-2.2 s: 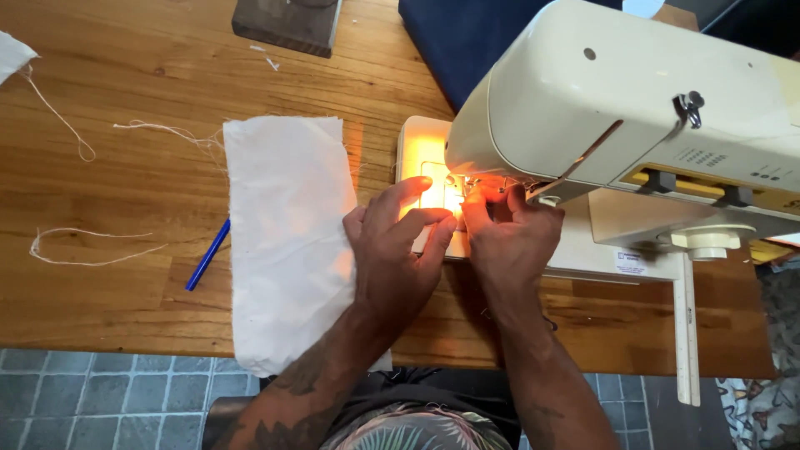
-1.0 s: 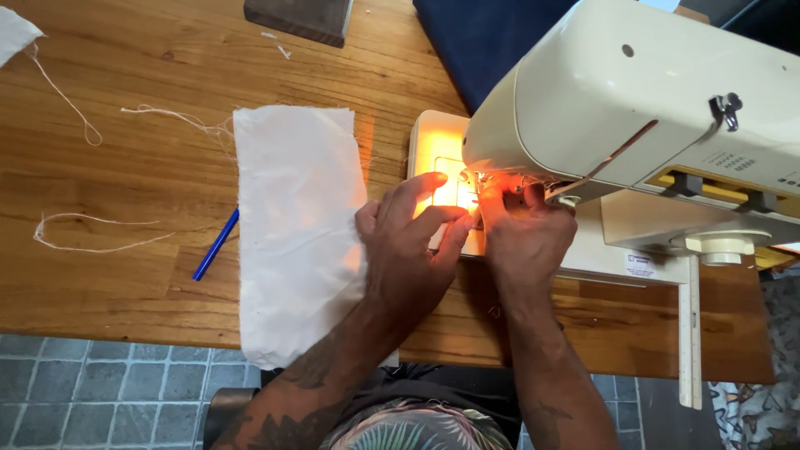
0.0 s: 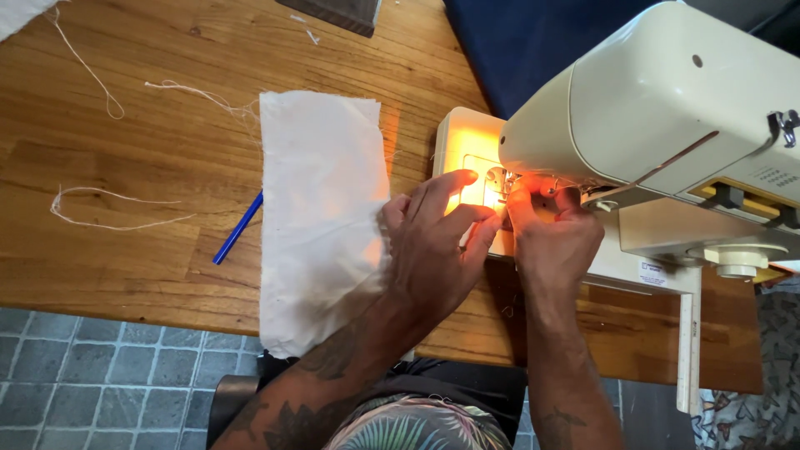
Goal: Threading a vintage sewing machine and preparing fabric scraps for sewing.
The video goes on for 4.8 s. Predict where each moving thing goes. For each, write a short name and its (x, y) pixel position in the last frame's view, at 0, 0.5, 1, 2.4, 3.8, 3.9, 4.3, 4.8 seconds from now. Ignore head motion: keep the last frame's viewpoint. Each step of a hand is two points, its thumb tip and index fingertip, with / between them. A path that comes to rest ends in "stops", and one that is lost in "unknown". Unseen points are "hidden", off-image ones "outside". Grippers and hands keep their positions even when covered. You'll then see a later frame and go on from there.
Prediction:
white sewing thread: (509, 200) (510, 200) (511, 199) (513, 199) (524, 190) stops
left hand: (497, 217)/(484, 223) (497, 217)/(484, 223) (496, 217)/(483, 223) (497, 217)/(484, 224) (505, 190)/(494, 191) (507, 185)/(490, 189) (504, 181)/(483, 184) (515, 186)/(482, 184)
right hand: (516, 189)/(523, 196) (508, 191)/(524, 192) (511, 189)/(521, 194) (514, 189)/(521, 203) (534, 207)/(540, 170) (537, 205)/(536, 170) (541, 208)/(537, 173) (540, 214)/(539, 178)

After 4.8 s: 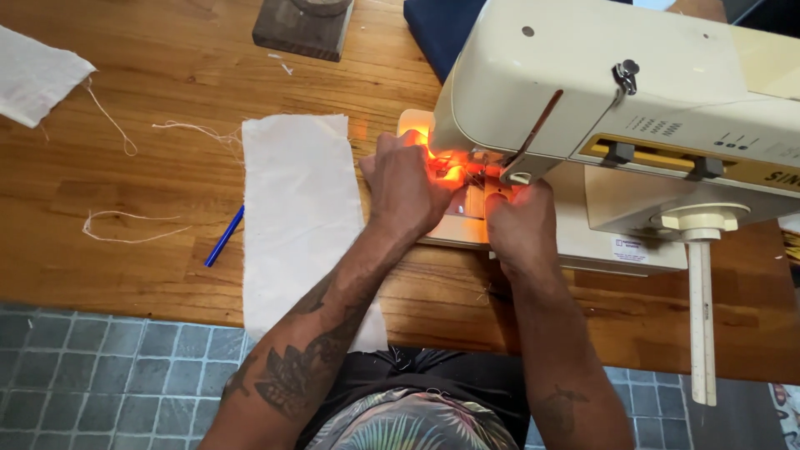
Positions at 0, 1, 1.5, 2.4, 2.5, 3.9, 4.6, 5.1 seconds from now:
white sewing thread: (476, 181) (461, 176) (461, 195) (453, 187) (454, 189) (454, 184) stops
left hand: (462, 174)/(436, 177) (448, 175)/(435, 174) (455, 204)/(447, 195) (445, 192)/(435, 188) (448, 195)/(433, 192) (445, 191)/(434, 193) stops
right hand: (495, 199)/(495, 166) (473, 187)/(473, 182) (461, 209)/(467, 204) (468, 187)/(479, 189) (465, 182)/(483, 184) (470, 179)/(485, 186) (470, 180)/(495, 186) (457, 170)/(487, 189)

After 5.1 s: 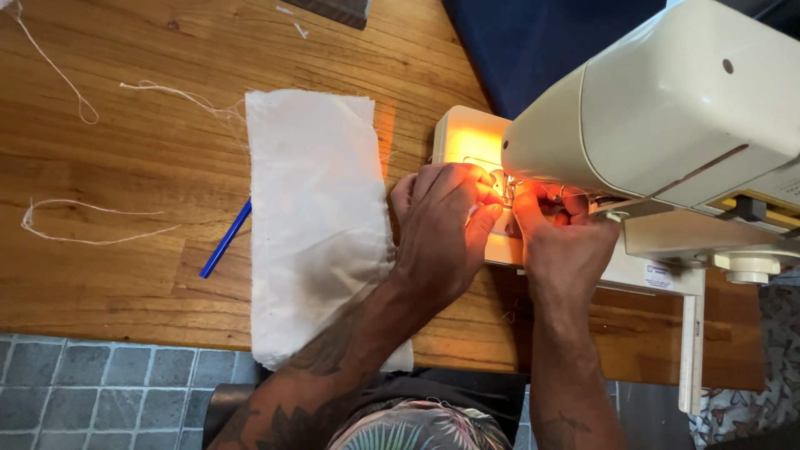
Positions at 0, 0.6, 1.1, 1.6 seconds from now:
white sewing thread: (512, 200) (513, 203) (515, 224) (512, 204)

